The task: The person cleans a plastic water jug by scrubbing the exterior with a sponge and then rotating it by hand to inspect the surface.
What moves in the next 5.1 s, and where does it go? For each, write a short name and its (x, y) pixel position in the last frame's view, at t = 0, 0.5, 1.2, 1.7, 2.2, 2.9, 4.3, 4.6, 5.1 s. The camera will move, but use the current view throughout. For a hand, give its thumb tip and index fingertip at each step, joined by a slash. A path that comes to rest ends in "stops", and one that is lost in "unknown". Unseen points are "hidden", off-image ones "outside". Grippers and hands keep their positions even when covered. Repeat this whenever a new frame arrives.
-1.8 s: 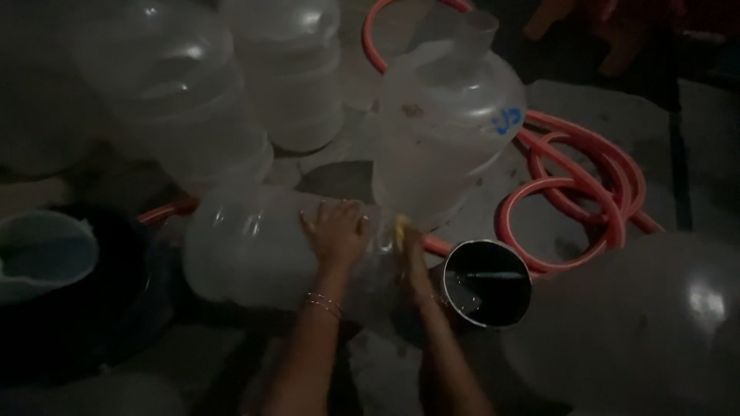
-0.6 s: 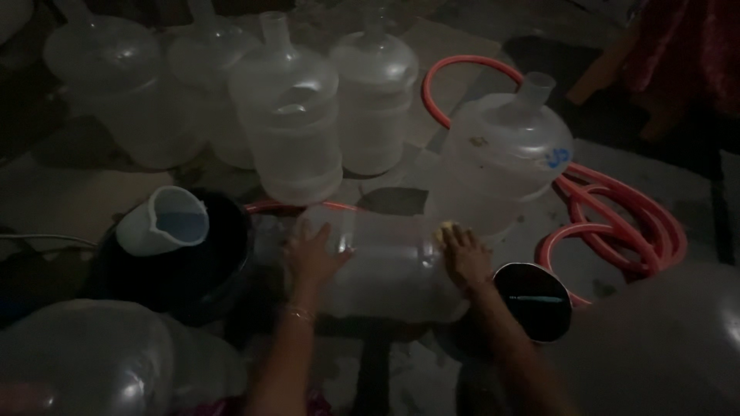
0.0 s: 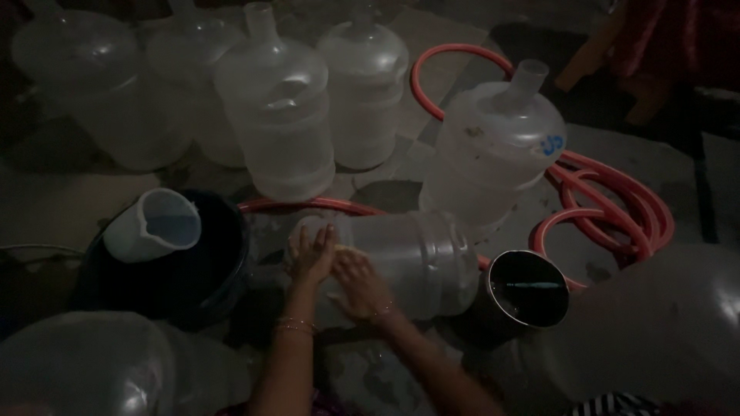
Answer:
yellow sponge: (345, 253) (390, 243) (470, 240) (348, 245) (444, 232) (453, 240) (438, 225) (347, 254) (474, 255)
left hand: (333, 232)/(323, 227) (336, 228)/(320, 227) (305, 258)/(274, 260) (314, 248)/(289, 238) (312, 242)/(286, 238) (312, 235)/(287, 227) (305, 248)/(288, 232) (308, 246)/(287, 234) (278, 263)/(259, 256)
right hand: (330, 294)/(337, 258) (359, 279)/(381, 247) (443, 242)/(469, 240) (331, 291)/(342, 264) (423, 258)/(445, 228) (425, 270)/(451, 242) (410, 255)/(433, 223) (333, 297)/(341, 260) (442, 263)/(468, 248)

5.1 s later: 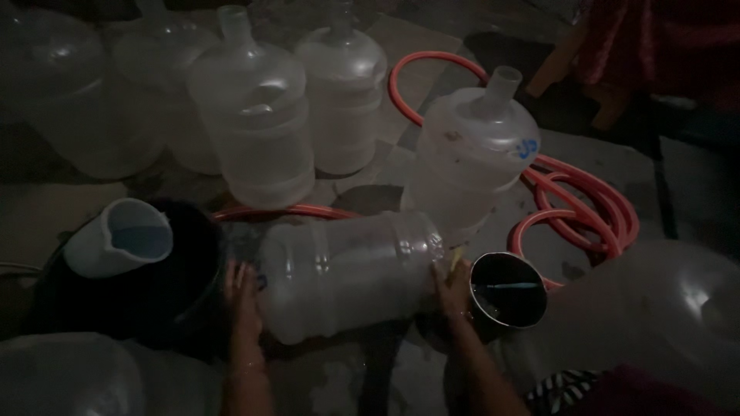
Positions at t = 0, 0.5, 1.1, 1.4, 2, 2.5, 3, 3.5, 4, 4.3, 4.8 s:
yellow sponge: (457, 258) (450, 230) (390, 240) (394, 236) (449, 243) (450, 229) (325, 260) (362, 255) (448, 245) (421, 245) (374, 245)
left hand: (260, 271)/(240, 265) (306, 267)/(258, 261) (299, 260)/(265, 254) (299, 256)/(263, 249) (281, 267)/(253, 263) (296, 263)/(253, 266) (296, 254)/(259, 258) (298, 256)/(263, 258) (282, 254)/(255, 256) (294, 278)/(259, 269) (302, 253)/(266, 250)
right hand: (426, 267)/(451, 251) (422, 242)/(439, 247) (388, 262)/(394, 247) (379, 272)/(393, 244) (424, 263)/(449, 240) (423, 233)/(450, 220) (325, 305)/(329, 261) (341, 297)/(359, 260) (424, 273)/(444, 253) (444, 256)/(447, 256) (354, 278)/(365, 249)

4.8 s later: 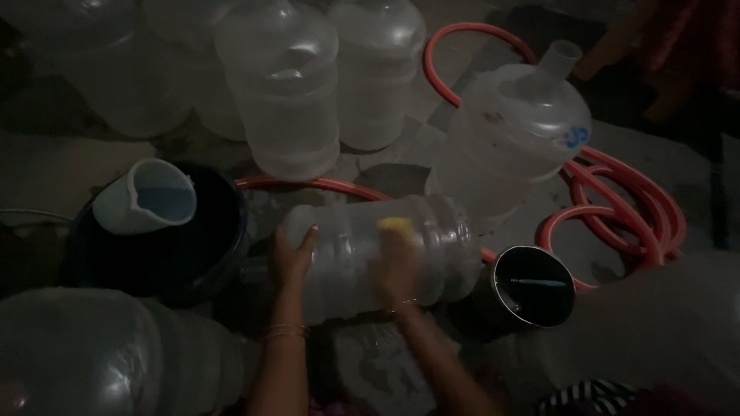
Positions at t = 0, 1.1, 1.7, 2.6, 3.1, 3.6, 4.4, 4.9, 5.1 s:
yellow sponge: (394, 228) (326, 206) (328, 212) (356, 223) (371, 229) (436, 211) (452, 200) (344, 231) (370, 234)
left hand: (319, 229)/(282, 222) (308, 224)/(282, 220) (305, 224)/(282, 222) (306, 243)/(279, 235) (315, 228)/(280, 231) (315, 222)/(283, 224) stops
right hand: (371, 260)/(385, 231) (317, 222)/(317, 206) (313, 246)/(322, 220) (455, 230)/(476, 231) (344, 269)/(363, 239) (417, 238)/(438, 213) (439, 214)/(457, 205) (331, 262)/(332, 236) (374, 252)/(376, 231)

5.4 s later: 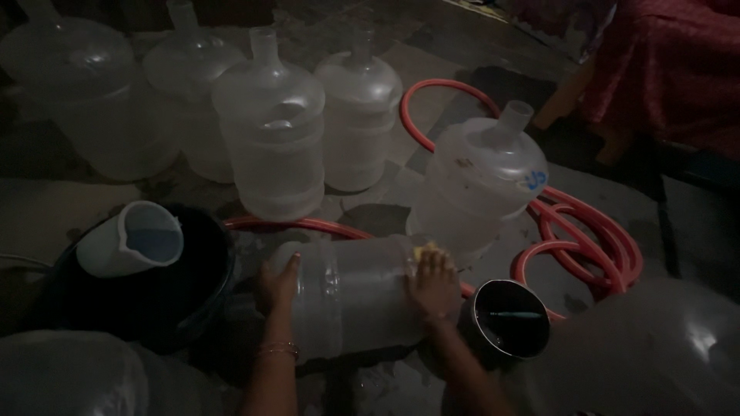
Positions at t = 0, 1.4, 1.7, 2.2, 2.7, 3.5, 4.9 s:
yellow sponge: (424, 252) (423, 254) (315, 268) (424, 248) (334, 275) (321, 288) (320, 269)
left hand: (301, 257)/(267, 262) (286, 272)/(258, 278) (290, 270)/(259, 277) (286, 267)/(260, 274) (288, 266)/(262, 271) (286, 266)/(260, 273) (304, 265)/(280, 253)
right hand: (409, 269)/(431, 249) (398, 276)/(419, 249) (291, 312)/(312, 268) (399, 275)/(422, 246) (326, 320)/(332, 281) (305, 344)/(310, 296) (301, 319)/(317, 279)

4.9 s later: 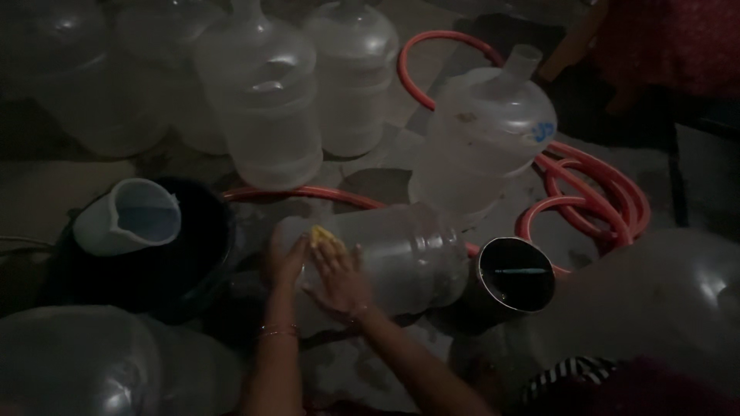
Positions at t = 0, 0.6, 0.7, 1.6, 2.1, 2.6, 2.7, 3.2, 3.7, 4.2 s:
translucent plastic water jug with blue lettering: (368, 267) (359, 266) (360, 269) (352, 249) (383, 236) (358, 234) (353, 234) (345, 237) (360, 235) (388, 198)
yellow sponge: (321, 237) (372, 242) (379, 237) (395, 160) (427, 221) (367, 242) (389, 247) (472, 261) (453, 281) (439, 318)
left hand: (305, 234)/(281, 223) (239, 266)/(220, 275) (237, 273)/(242, 284) (360, 203)/(335, 189) (406, 189)/(373, 166) (388, 201)/(345, 175) (381, 194)/(338, 168) (379, 186)/(323, 154) (383, 184)/(341, 144) (363, 201)/(318, 125)
right hand: (305, 286)/(319, 247) (370, 281)/(377, 250) (367, 275)/(380, 242) (391, 165)/(383, 150) (372, 268)/(399, 213) (311, 296)/(329, 238) (307, 280)/(307, 244) (475, 261)/(474, 252) (459, 279)/(455, 272) (450, 249)/(434, 243)

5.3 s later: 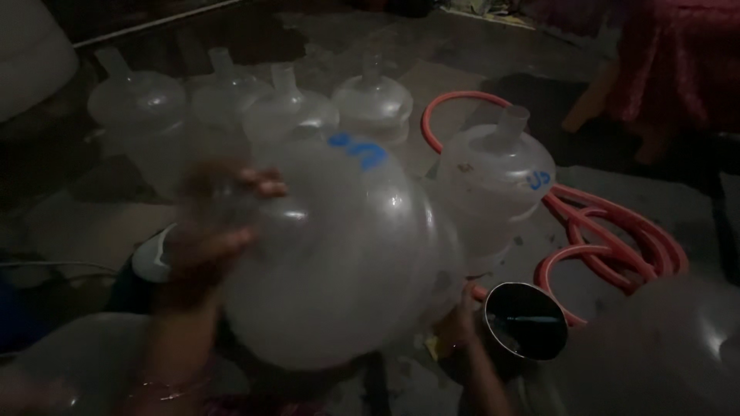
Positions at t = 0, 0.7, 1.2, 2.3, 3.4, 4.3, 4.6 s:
translucent plastic water jug with blue lettering: (341, 252) (342, 256) (324, 284) (313, 222) (324, 288) (344, 312) (339, 197)
left hand: (270, 225)/(255, 188) (269, 229)/(258, 192) (289, 210)/(274, 194) (203, 247)/(177, 171) (280, 211)/(265, 196) (222, 233)/(216, 245) (173, 223)/(191, 230)
right hand: (472, 288)/(440, 274) (448, 280)/(423, 276) (450, 253)/(420, 250) (468, 233)/(433, 230) (434, 282)/(413, 289) (456, 291)/(459, 308) (481, 166)/(505, 129)

